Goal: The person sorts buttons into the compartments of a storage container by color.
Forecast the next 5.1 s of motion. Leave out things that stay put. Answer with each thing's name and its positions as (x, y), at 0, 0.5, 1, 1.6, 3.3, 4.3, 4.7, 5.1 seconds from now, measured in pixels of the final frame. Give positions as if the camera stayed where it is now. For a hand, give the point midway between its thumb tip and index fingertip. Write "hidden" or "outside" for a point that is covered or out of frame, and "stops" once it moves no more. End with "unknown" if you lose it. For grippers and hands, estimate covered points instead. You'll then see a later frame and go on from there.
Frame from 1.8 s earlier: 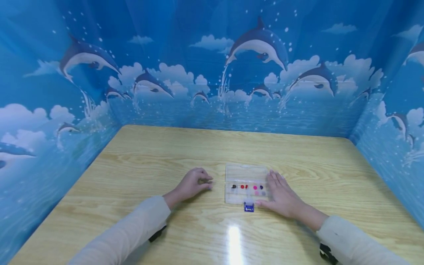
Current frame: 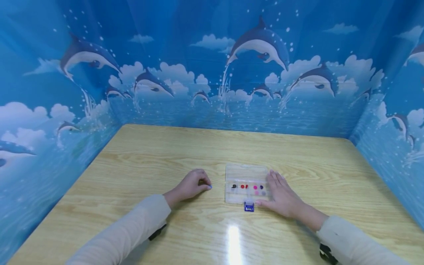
light blue button: (209, 187) (209, 187) (210, 187) (211, 184) (219, 185) (231, 189) (235, 192) (238, 195)
left hand: (211, 188) (210, 188) (209, 188) (210, 185) (217, 185) (228, 188) (233, 193) (236, 194)

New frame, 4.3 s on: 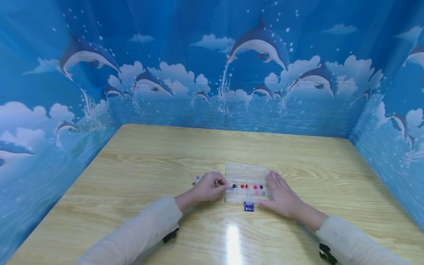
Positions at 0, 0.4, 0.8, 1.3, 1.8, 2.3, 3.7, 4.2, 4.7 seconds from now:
light blue button: (231, 189) (235, 192) (238, 194) (237, 198) stops
left hand: (228, 188) (233, 192) (236, 194) (236, 194) (233, 188) (228, 186) (216, 187) (212, 187) (207, 187)

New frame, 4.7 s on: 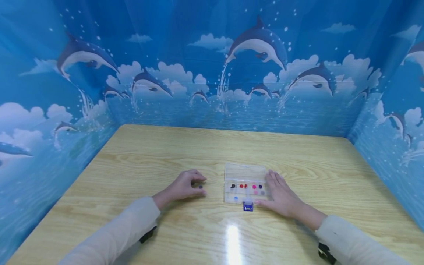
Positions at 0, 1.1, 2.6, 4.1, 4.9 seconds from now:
gray button: (201, 187) (201, 187) (201, 184) (206, 177) (214, 180)
left hand: (206, 188) (202, 188) (200, 183) (204, 176) (212, 179)

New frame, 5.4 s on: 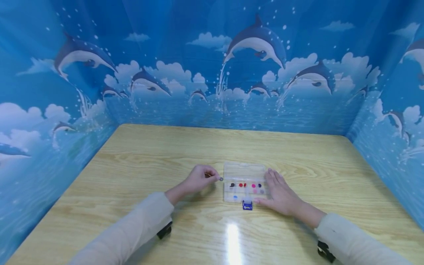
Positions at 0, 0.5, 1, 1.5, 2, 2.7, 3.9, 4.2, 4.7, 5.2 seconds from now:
gray button: (221, 179) (228, 181) (235, 183) (240, 185) (247, 186) (255, 189) (258, 194) stops
left hand: (218, 179) (226, 181) (233, 183) (239, 185) (245, 187) (253, 189) (259, 195) (258, 191) (252, 184) (243, 177)

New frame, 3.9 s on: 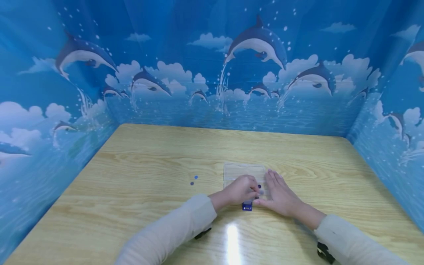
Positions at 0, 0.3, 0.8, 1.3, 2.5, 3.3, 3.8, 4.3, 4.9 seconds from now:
left hand: (259, 196) (258, 192) (252, 185) (243, 178) (221, 174) (209, 172) (203, 173) (199, 176) (197, 177)

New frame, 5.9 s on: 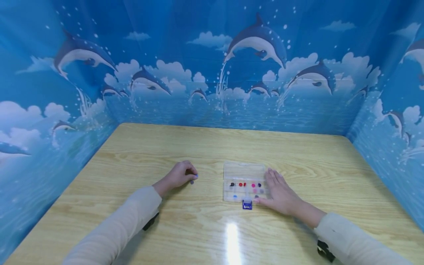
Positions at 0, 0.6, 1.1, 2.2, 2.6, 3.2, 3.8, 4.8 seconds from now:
light blue button: (196, 176) (196, 176) (198, 173) (204, 174) (209, 176) (214, 179) (222, 184) (232, 191)
left hand: (196, 177) (195, 177) (196, 174) (202, 175) (206, 177) (211, 180) (219, 185) (229, 192)

